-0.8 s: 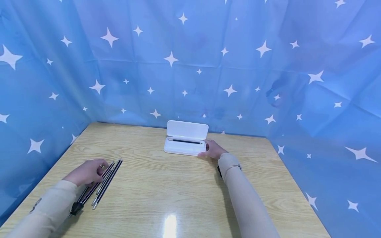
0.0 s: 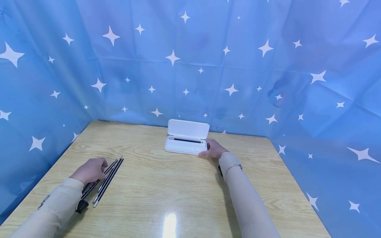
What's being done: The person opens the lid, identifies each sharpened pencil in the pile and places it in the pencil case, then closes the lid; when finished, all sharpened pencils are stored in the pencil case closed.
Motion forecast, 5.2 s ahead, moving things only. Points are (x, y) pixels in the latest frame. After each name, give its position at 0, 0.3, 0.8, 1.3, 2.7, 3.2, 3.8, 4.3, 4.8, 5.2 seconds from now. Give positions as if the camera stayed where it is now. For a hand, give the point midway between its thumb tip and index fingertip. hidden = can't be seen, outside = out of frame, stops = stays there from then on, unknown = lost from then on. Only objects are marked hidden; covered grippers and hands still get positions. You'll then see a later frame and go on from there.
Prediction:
red pencil: hidden hidden hidden hidden (100, 175) (100, 179) (102, 177) (101, 172) (101, 169) (104, 162)

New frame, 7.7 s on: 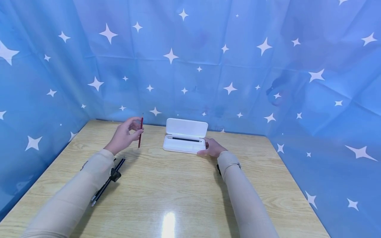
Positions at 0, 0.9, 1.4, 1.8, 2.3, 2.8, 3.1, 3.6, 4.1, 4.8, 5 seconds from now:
red pencil: (141, 132) (153, 126) (159, 123) (163, 124) (168, 124) (168, 125) (168, 125) (174, 127) (182, 129) (184, 143) (184, 143)
left hand: (147, 125) (158, 120) (164, 118) (169, 118) (173, 119) (174, 121) (174, 120) (181, 125) (186, 128) (168, 125) (159, 124)

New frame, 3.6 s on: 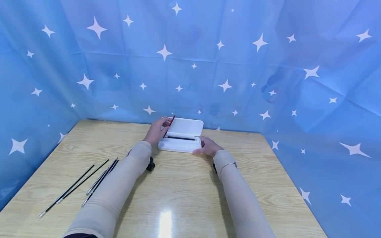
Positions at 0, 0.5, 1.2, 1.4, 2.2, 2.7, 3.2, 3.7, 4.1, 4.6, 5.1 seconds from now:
red pencil: (168, 126) (177, 128) (179, 142) stops
left hand: (176, 124) (181, 127) (162, 124) (154, 123) (128, 133) (116, 145) (109, 152) (107, 168) (110, 175) stops

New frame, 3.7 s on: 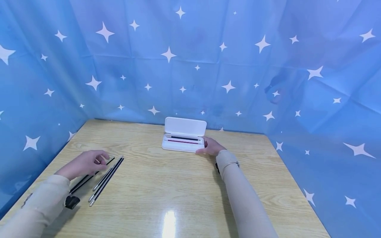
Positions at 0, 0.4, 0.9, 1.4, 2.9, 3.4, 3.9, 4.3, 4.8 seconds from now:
black and white striped pencil: (103, 178) (104, 179) (104, 179) (105, 179) (120, 156) (127, 147) (137, 141) (142, 136) (152, 132)
left hand: (113, 165) (116, 172) (115, 174) (115, 174) (131, 149) (137, 142) (146, 137) (151, 132) (161, 127)

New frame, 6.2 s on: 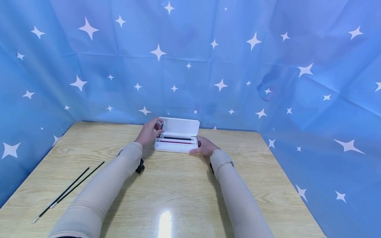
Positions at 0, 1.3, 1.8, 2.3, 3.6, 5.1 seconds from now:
black and white striped pencil: (161, 128) (174, 142) stops
left hand: (168, 127) (171, 135) (162, 132) (149, 135) (124, 151) (109, 176)

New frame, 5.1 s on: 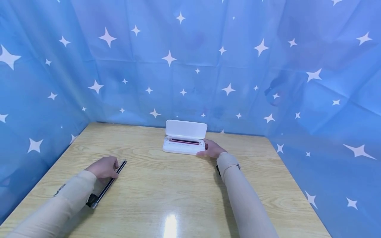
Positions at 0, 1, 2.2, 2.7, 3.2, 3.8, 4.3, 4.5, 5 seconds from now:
black pencil: (110, 182) (110, 182) (120, 164) (126, 156) (130, 151) (139, 144) (147, 137) (150, 135) (155, 131)
left hand: (121, 173) (122, 175) (133, 154) (137, 146) (140, 142) (148, 136) (155, 130) (158, 128) (161, 125)

